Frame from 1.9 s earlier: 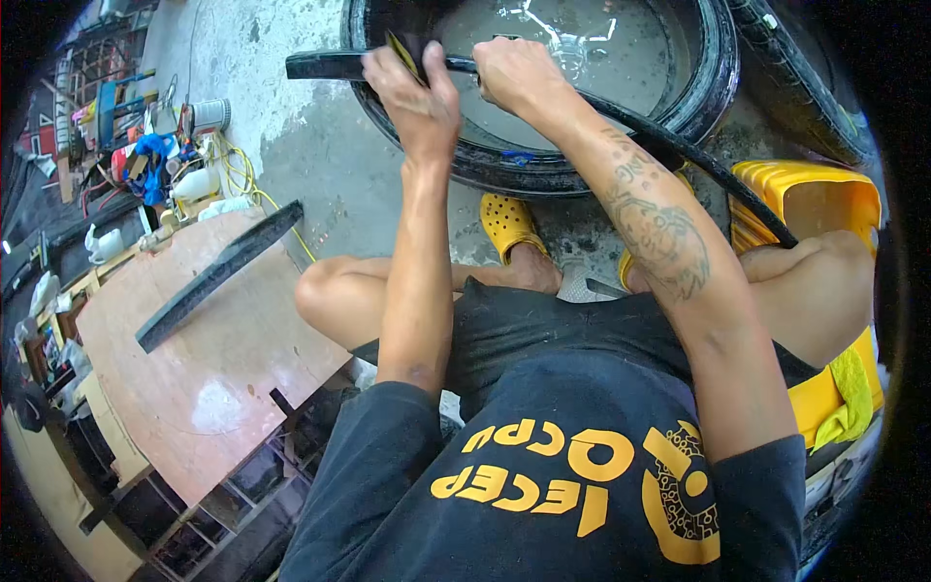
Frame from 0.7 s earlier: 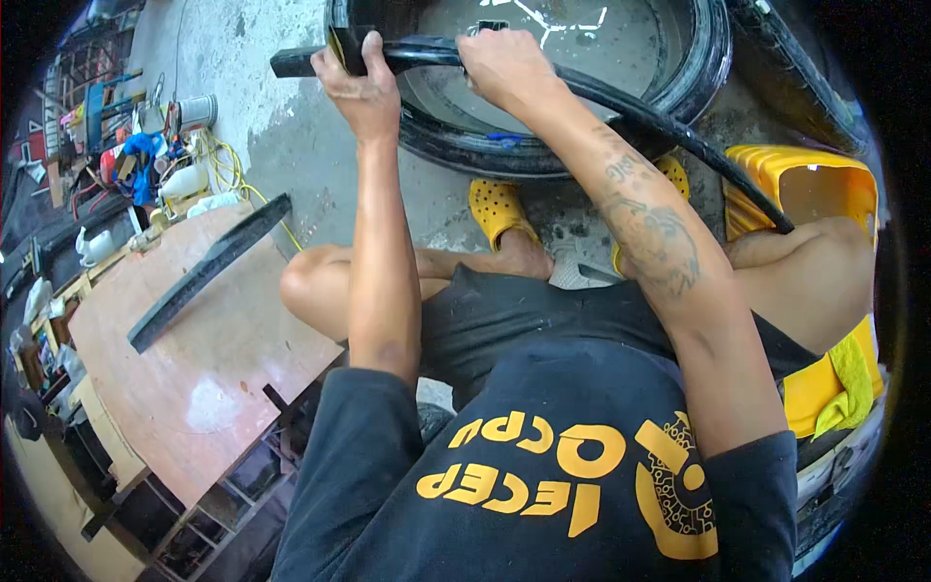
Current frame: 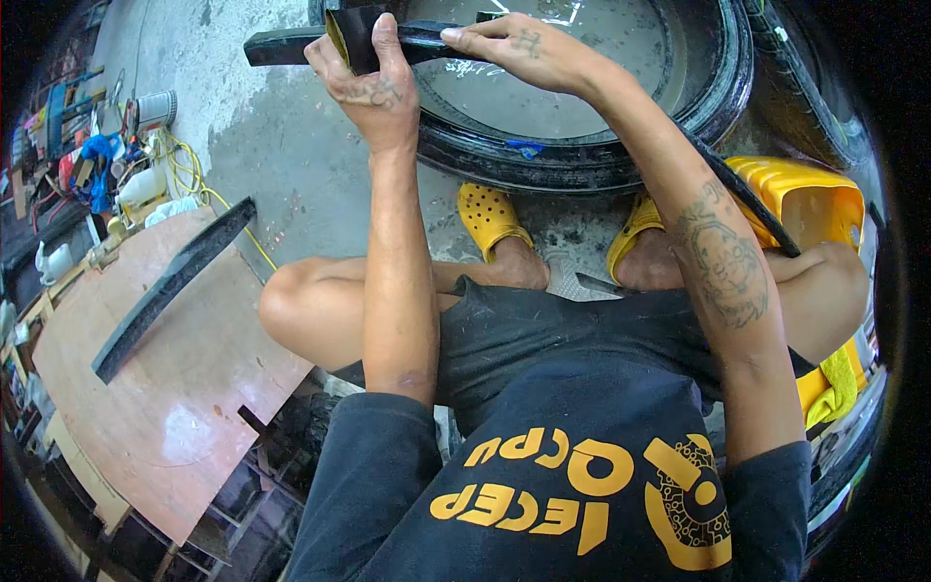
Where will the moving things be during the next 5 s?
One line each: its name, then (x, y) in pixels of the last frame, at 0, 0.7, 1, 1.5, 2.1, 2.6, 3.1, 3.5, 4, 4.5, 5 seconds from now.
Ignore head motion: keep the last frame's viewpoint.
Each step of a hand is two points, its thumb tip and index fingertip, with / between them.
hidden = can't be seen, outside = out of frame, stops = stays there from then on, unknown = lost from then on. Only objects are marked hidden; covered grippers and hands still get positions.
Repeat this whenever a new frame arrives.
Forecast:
long curved black plastic trim piece: (560, 61) (575, 75) (583, 79) (584, 86) (570, 77) (587, 83) (585, 80) (589, 83) (591, 86) (583, 78) (556, 56)
folded black and yellow sandpaper: (354, 38) (416, 30) (419, 26) (463, 51) (433, 43) (467, 53) (404, 25) (437, 39) (475, 56) (424, 41) (353, 13)
left hand: (396, 15)/(368, 25) (459, 35)/(411, 29) (451, 29)/(418, 19) (472, 48)/(440, 41) (454, 39)/(420, 33) (475, 44)/(445, 45) (449, 37)/(415, 30) (448, 37)/(418, 28) (479, 42)/(447, 41) (464, 50)/(435, 44) outside/(350, 10)
right hand: (448, 46)/(466, 43) (521, 67)/(493, 29) (504, 50)/(498, 52) (509, 60)/(495, 48) (507, 65)/(482, 34) (511, 64)/(488, 33) (507, 66)/(488, 43) (502, 58)/(497, 54) (508, 68)/(489, 37) (511, 65)/(484, 32) (518, 54)/(479, 4)

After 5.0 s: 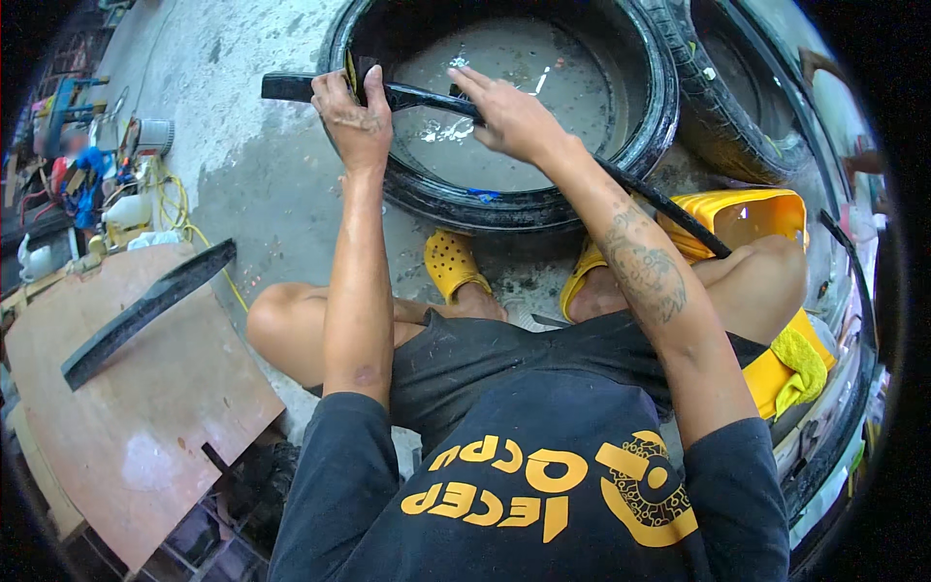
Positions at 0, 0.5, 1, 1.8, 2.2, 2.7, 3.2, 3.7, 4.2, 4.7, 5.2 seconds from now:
long curved black plastic trim piece: (509, 119) (511, 132) (509, 132) (515, 110) (513, 114) (531, 123) (525, 123) (527, 136) (505, 122) (504, 83) (546, 19)
folded black and yellow sandpaper: (356, 76) (346, 79) (356, 84) (373, 69) (380, 65) (369, 67) (363, 71) (360, 86) (361, 79) (295, 74) (327, 60)
small white soap-like piece: (710, 73) (706, 75) (703, 77) (454, 93) (562, 136) (615, 156) (682, 174) (666, 76) stops
left hand: (377, 65)/(354, 72) (367, 68)/(348, 72) (371, 71)/(352, 69) (384, 62)/(359, 62) (386, 58)/(365, 59) (380, 60)/(358, 59) (374, 63)/(351, 63) (373, 71)/(349, 70) (380, 63)/(355, 65) (323, 51)/(314, 61) (371, 44)/(341, 48)
right hand: (479, 118)/(452, 77) (620, 76)/(613, 40) (698, 77)/(703, 66) (463, 105)/(455, 85) (570, 148)/(562, 130) (620, 171)/(621, 149) (681, 175)/(677, 160) (664, 82)/(666, 69) (597, 71)/(599, 47) (431, 89)/(446, 57) outside

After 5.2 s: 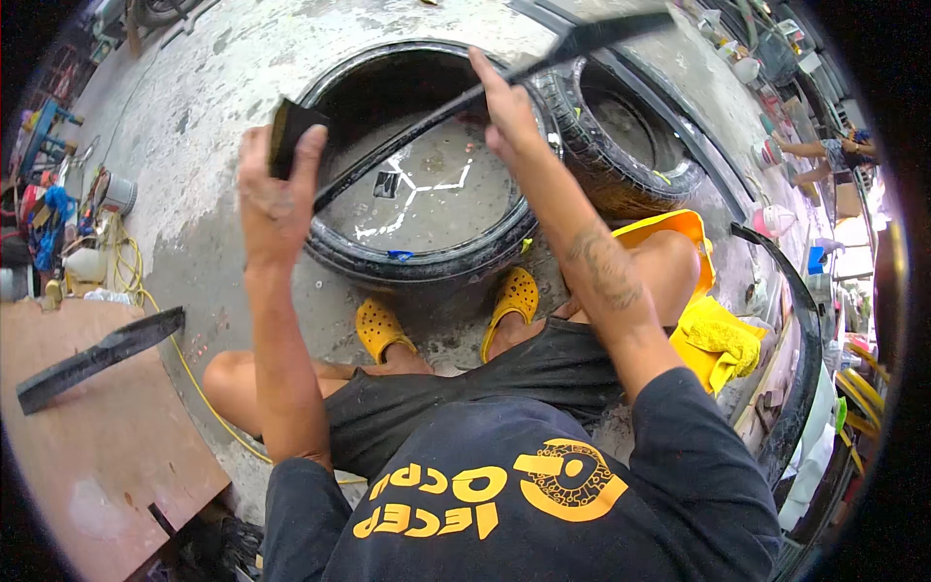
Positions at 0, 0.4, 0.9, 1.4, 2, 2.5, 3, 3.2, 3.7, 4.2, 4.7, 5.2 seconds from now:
long curved black plastic trim piece: (451, 108) (401, 191) (396, 224) (409, 206) (410, 175) (410, 175) (410, 175) (410, 175) (410, 175) (417, 179) (436, 182) (434, 179)
folded black and yellow sandpaper: (295, 135) (288, 192) (281, 201) (256, 187) (305, 269) (305, 266) (365, 219) (458, 172) (426, 161) (321, 211) (412, 178) (374, 162)
left hand: (325, 126)/(304, 128) (301, 181)/(275, 175) (294, 189)/(274, 185) (279, 172)/(259, 180) (323, 255)/(316, 263) (320, 254)/(315, 262) (380, 206)/(374, 204) (481, 159)/(481, 159) (428, 147)/(439, 150) (341, 196)/(330, 200) (414, 168)/(395, 164) (402, 158)/(383, 160)
right hand: (476, 55)/(476, 78) (404, 155)/(407, 173) (383, 232)/(380, 232) (474, 225)/(488, 196) (516, 189)/(524, 159) (657, 229)/(658, 231) (617, 187)/(600, 189) (629, 183)/(607, 181) (511, 136)/(509, 138) (446, 202)/(425, 171) (451, 197)/(440, 175) (450, 196)/(440, 174)

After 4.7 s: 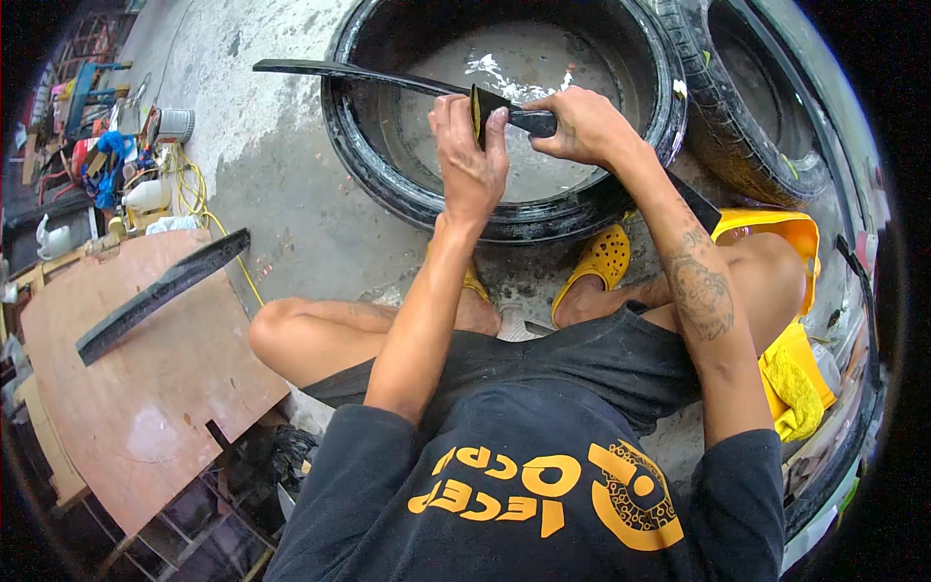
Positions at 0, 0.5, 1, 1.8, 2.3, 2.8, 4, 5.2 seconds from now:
folded black and yellow sandpaper: (487, 115) (435, 93) (409, 87) (476, 114) (468, 110) (452, 97) (450, 85) (462, 81)
left hand: (490, 102)/(464, 95) (473, 89)/(447, 90) (460, 84)/(437, 87) (487, 98)/(461, 101) (495, 107)/(461, 99) (478, 92)/(453, 91) (469, 82)/(447, 86) (490, 71)/(456, 71)
right hand: (539, 139)/(527, 107) (537, 138)/(527, 107) (536, 134)/(525, 101) (523, 134)/(530, 119) (520, 126)/(533, 113) (504, 119)/(535, 105) (502, 121)/(529, 110) (530, 120)/(540, 88)

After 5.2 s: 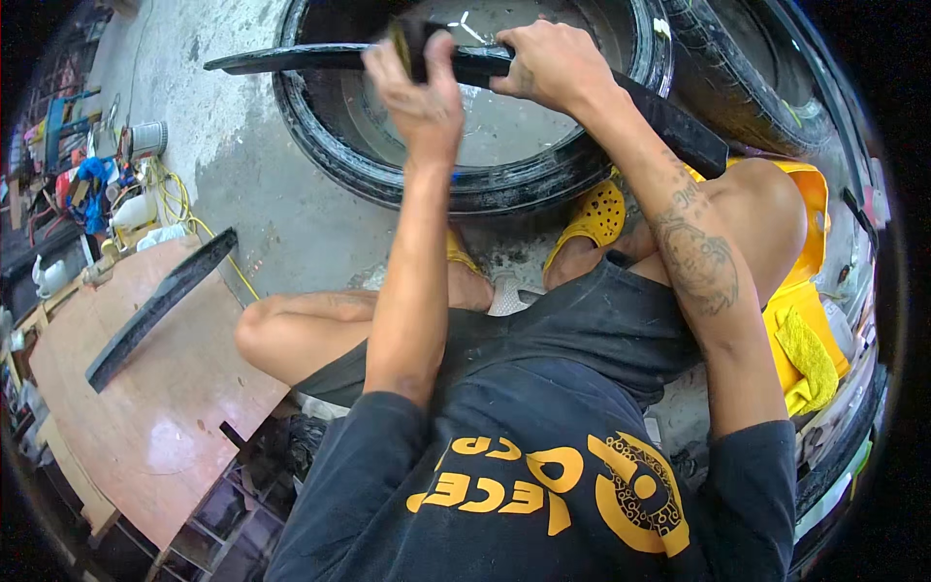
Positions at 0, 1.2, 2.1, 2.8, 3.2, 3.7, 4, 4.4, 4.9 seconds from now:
folded black and yellow sandpaper: (415, 47) (423, 32) (483, 50) (411, 42) (469, 56) (456, 61) (415, 54) (456, 62) (459, 63)
left hand: (444, 32)/(408, 38) (465, 26)/(437, 30) (476, 46)/(454, 35) (457, 38)/(424, 37) (463, 51)/(439, 35) (458, 49)/(426, 42) (440, 45)/(410, 37) (463, 49)/(432, 40) (468, 56)/(438, 46)

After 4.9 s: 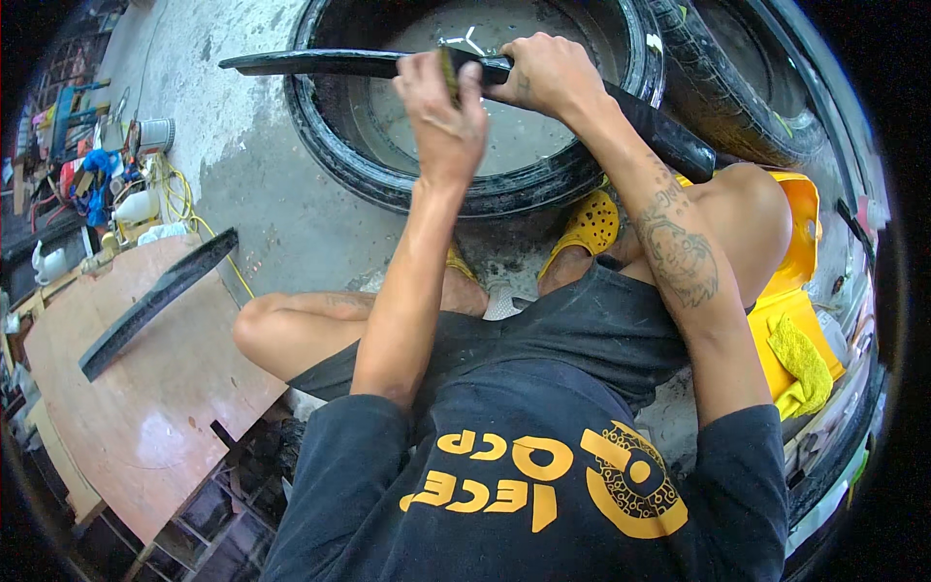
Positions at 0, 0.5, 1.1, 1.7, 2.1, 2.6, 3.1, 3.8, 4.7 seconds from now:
long curved black plastic trim piece: (492, 73) (484, 93) (486, 96) (477, 95) (479, 93) (471, 90) (473, 87) (486, 89) (484, 86)
folded black and yellow sandpaper: (457, 73) (444, 90) (395, 87) (401, 90) (399, 89) (389, 78) (425, 81) (355, 67) (389, 77)
left hand: (465, 66)/(438, 57) (455, 84)/(434, 77) (419, 80)/(395, 79) (424, 82)/(401, 86) (425, 78)/(404, 85) (410, 68)/(380, 72) (437, 72)/(415, 69) (379, 58)/(340, 60) (434, 62)/(402, 54)
right hand: (492, 86)/(515, 65) (499, 98)/(511, 89) (490, 112)/(515, 80) (483, 81)/(517, 91) (481, 58)/(510, 80) (495, 98)/(496, 84) (493, 94)/(499, 81) (507, 106)/(514, 83) (498, 105)/(523, 89)

